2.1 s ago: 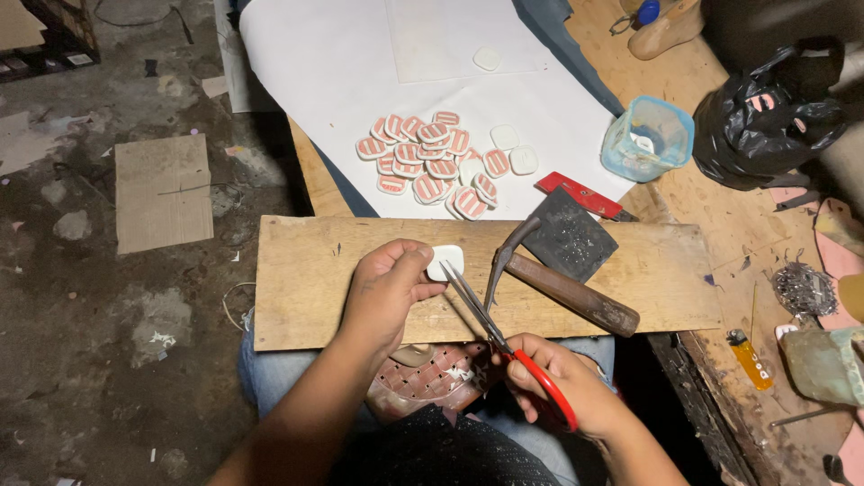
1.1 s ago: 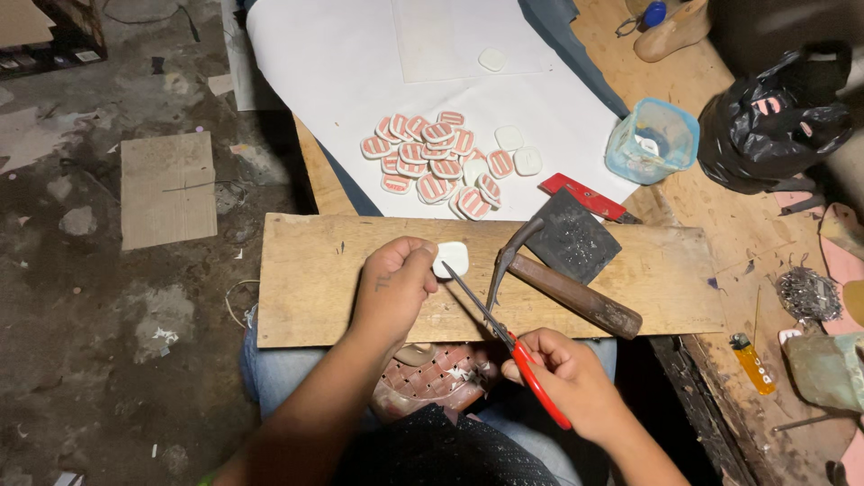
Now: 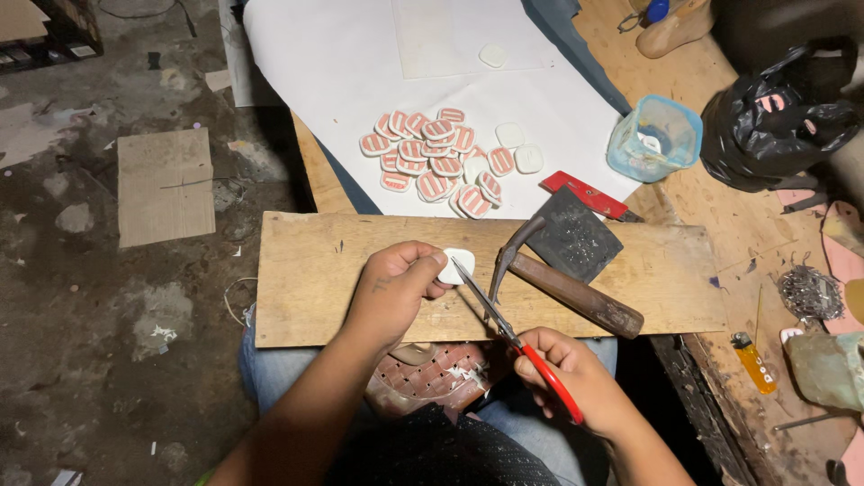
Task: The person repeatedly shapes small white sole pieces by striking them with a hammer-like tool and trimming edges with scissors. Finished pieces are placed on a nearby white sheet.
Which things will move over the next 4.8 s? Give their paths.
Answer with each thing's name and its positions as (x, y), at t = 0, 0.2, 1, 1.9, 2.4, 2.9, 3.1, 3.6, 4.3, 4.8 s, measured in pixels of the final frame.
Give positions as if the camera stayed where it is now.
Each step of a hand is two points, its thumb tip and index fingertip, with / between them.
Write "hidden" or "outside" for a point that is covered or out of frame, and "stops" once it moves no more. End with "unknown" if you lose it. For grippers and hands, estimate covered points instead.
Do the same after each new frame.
small white buckle-shaped piece: (456, 266) (457, 267) (449, 253) (445, 257) (451, 262) (442, 256) (447, 254) (460, 275) (465, 277) (473, 302)
red-handled scissors: (518, 343) (519, 344) (508, 347) (497, 342) (504, 346) (582, 305) (634, 241) (625, 239) stops
wooden-handled hammer: (556, 283) (556, 283) (556, 283) (556, 283) (556, 283) (556, 283) (556, 283) (551, 282) (529, 351) (525, 360)
left hand: (441, 258)/(451, 264) (442, 259)/(451, 265) (433, 254)/(443, 245) (421, 248)/(434, 255) (428, 250)/(442, 259) (433, 255)/(433, 238) (441, 270)/(438, 236) (452, 278)/(462, 253) (451, 284)/(450, 271) (455, 303)/(461, 293)
right hand: (517, 364)/(515, 360) (515, 365)/(518, 362) (507, 368)/(508, 368) (508, 357)/(488, 365) (506, 365)/(507, 369) (586, 336)/(609, 313) (634, 269)/(662, 251) (550, 305)/(565, 274) (509, 350)/(502, 311) (499, 365)/(499, 330)

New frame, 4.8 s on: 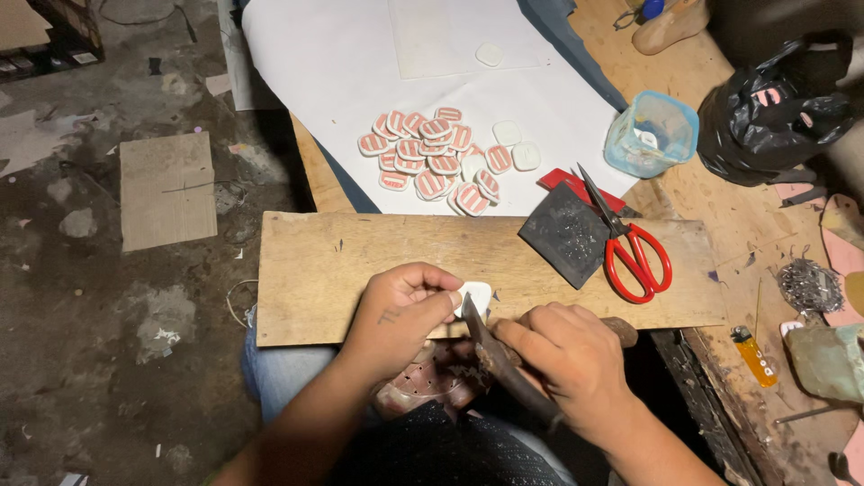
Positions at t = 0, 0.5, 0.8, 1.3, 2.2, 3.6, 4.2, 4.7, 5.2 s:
small white buckle-shaped piece: (473, 298) (477, 305) (482, 298) (489, 316) (484, 316) (457, 274) (448, 275) (454, 275) (459, 275)
wooden-handled hammer: (524, 354) (539, 345) (557, 311) (564, 305) (539, 361) (513, 252) (492, 252) (503, 271) (516, 284)
left hand: (455, 300)/(461, 289) (460, 304)/(462, 293) (466, 305)/(467, 288) (475, 323)/(487, 303) (466, 315)/(470, 318) (445, 290)/(450, 282) (442, 291)/(445, 268) (435, 288)/(443, 267) (444, 293)/(448, 280)
right hand: (498, 360)/(498, 325) (515, 345)/(527, 327) (514, 323)/(522, 310) (521, 320)/(530, 308) (491, 361)/(517, 350) (504, 272)/(512, 251) (486, 281)/(495, 257) (486, 294)/(496, 264) (495, 303)/(502, 277)

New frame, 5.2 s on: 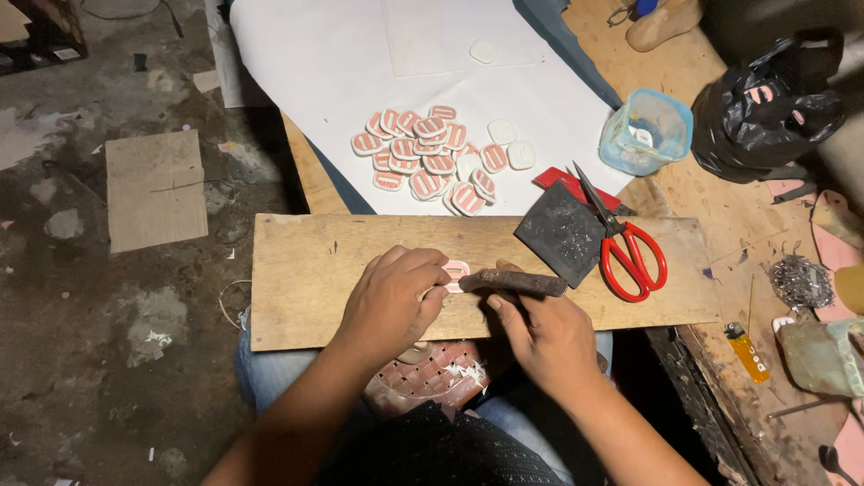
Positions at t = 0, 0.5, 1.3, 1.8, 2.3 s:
wooden-handled hammer: (513, 285) (499, 291) (491, 266) (535, 272) (532, 353)
left hand: (441, 294)/(444, 280) (443, 299)/(449, 277) (443, 293)/(432, 249) (453, 297)/(453, 268) (438, 279)/(443, 263)
right hand: (492, 303)/(498, 278) (479, 301)/(483, 263) (474, 285)/(478, 256) (530, 294)/(524, 263) (506, 353)/(510, 318)

